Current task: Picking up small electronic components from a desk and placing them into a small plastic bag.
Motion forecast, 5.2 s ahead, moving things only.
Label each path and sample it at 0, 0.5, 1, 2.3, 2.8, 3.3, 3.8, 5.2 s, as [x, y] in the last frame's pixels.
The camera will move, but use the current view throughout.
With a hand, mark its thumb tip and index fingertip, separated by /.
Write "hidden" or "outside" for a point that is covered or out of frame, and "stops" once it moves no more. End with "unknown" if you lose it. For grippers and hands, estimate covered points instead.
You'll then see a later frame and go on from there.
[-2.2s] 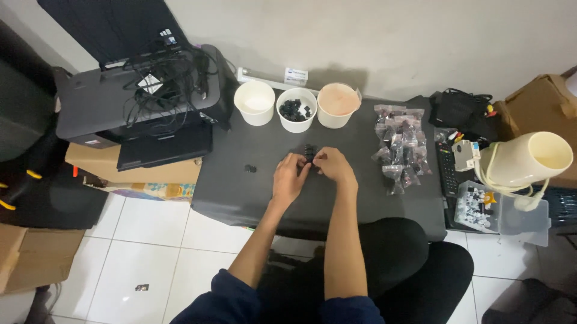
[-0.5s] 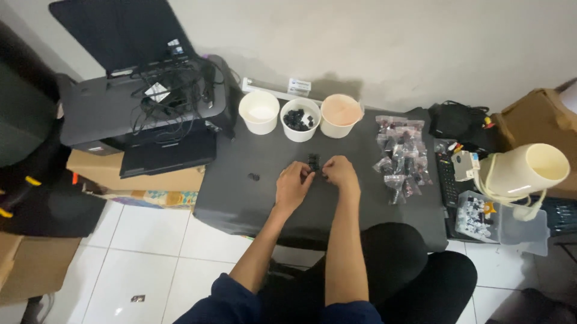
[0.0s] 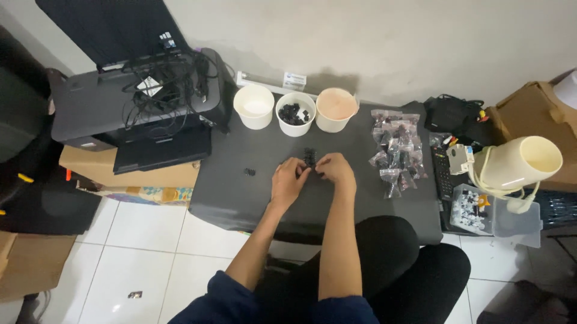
left hand: [307, 171]/[303, 168] [308, 170]/[303, 168] [309, 171]/[303, 169] [307, 173]/[304, 167] [307, 172]/[307, 167] [307, 171]/[307, 166] [308, 170]/[307, 165] [303, 172]/[302, 149]

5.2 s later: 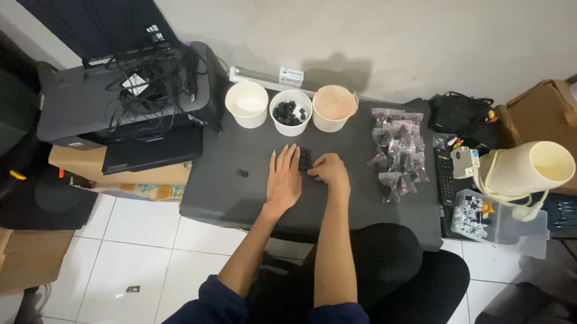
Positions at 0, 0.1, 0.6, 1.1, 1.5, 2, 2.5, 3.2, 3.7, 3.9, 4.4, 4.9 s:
left hand: [298, 174]/[297, 149] [300, 174]/[298, 149] [303, 176]/[301, 147] [304, 177]/[302, 148] [303, 176]/[301, 148] [300, 176]/[302, 152] [300, 175]/[303, 156] [310, 172]/[304, 148] stops
right hand: [309, 174]/[315, 167] [310, 172]/[316, 163] [312, 161]/[314, 148] [313, 159]/[314, 148] [315, 159]/[315, 147] [313, 158]/[317, 151] [313, 157]/[317, 151] [313, 153]/[311, 149] [315, 152]/[313, 146] [314, 151]/[314, 144] [309, 148]/[310, 145] [314, 147]/[311, 142]

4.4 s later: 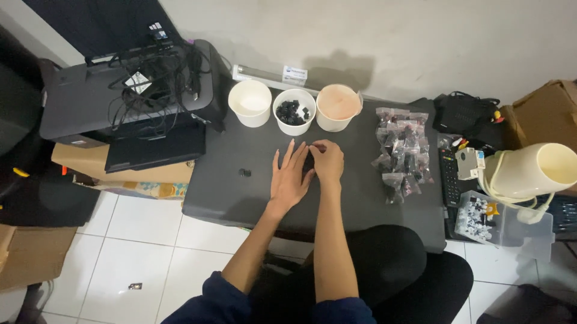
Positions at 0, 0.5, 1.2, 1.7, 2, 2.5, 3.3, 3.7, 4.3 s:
small black electronic component: [243, 171] [243, 171] [243, 171] [243, 171] [243, 171] [243, 171] [242, 172] [241, 172] [259, 163]
small black electronic component: [248, 173] [248, 173] [248, 173] [248, 173] [248, 173] [248, 173] [248, 173] [248, 174] [276, 160]
left hand: [314, 170]/[307, 148] [313, 170]/[305, 149] [313, 172]/[307, 150] [314, 171]/[308, 149] [313, 170]/[306, 150] [302, 167]/[302, 149] [248, 147]/[248, 133] [242, 177]/[241, 165] [261, 168]/[262, 160]
right hand: [312, 148]/[313, 145] [317, 147]/[314, 142] [318, 150]/[318, 141] [318, 149]/[317, 141] [316, 150]/[316, 141] [320, 163]/[321, 153] [295, 150]/[297, 146] [247, 182]/[249, 167] [276, 163]/[275, 160]

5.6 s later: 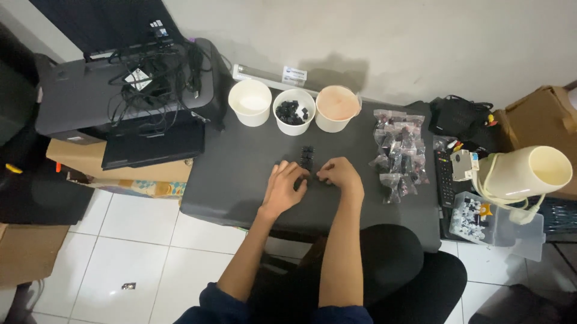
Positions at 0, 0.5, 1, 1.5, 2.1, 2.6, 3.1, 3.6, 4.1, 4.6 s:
left hand: [305, 180]/[307, 177] [307, 185]/[305, 179] [304, 182]/[305, 178] [303, 181]/[305, 179] [303, 181]/[305, 180] [305, 180]/[304, 178] [301, 178]/[304, 172] [312, 142]/[315, 138] [344, 104]/[339, 99] [333, 108]/[331, 108]
right hand: [318, 178]/[319, 174] [318, 179]/[318, 173] [316, 179]/[318, 173] [315, 179]/[316, 174] [316, 178]/[316, 174] [314, 178]/[315, 174] [314, 175]/[316, 172] [341, 130]/[346, 120] [343, 125]/[349, 109] [344, 122]/[351, 106]

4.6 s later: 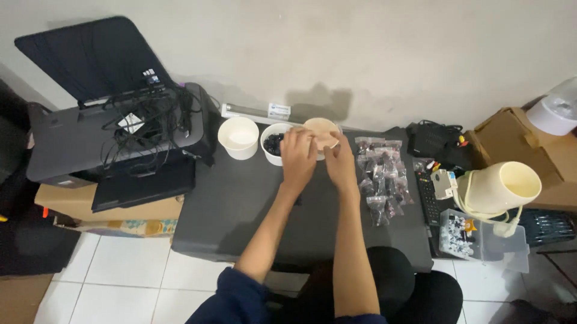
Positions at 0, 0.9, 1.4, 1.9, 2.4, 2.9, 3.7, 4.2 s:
small clear plastic bag: [317, 140] [280, 184] [281, 184] [285, 188] [288, 184] stops
left hand: [314, 138]/[313, 138] [277, 180]/[278, 182] [277, 180]/[278, 183] [270, 179]/[272, 184] [295, 189]/[282, 170] [303, 197]/[296, 174] stops
right hand: [326, 150]/[331, 135] [284, 185]/[283, 182] [284, 184]/[282, 183] [298, 190]/[295, 190] [301, 183]/[299, 181] [296, 186]/[297, 183] stops

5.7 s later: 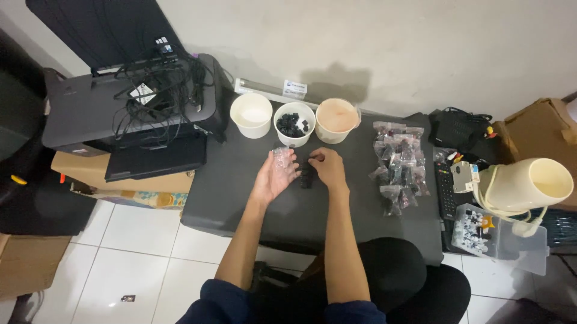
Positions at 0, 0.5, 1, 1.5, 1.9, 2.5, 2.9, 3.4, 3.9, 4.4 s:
small black electronic component: [309, 161] [309, 161] [309, 160] [290, 150] [287, 151] [289, 152] [285, 154] [283, 175] stops
left hand: [271, 151]/[292, 150] [269, 151]/[290, 150] [271, 152]/[291, 152] [276, 155]/[295, 156] [280, 156]/[291, 161] [281, 158]/[293, 161] [278, 154]/[293, 159] [275, 152]/[295, 154] stops
right hand: [310, 159]/[311, 154] [312, 160]/[314, 155] [312, 156]/[312, 153] [288, 150]/[291, 144] [284, 154]/[287, 149] [288, 154]/[289, 149] [286, 154]/[286, 148] [312, 145]/[310, 143] [309, 159]/[311, 154] [303, 161]/[308, 156]

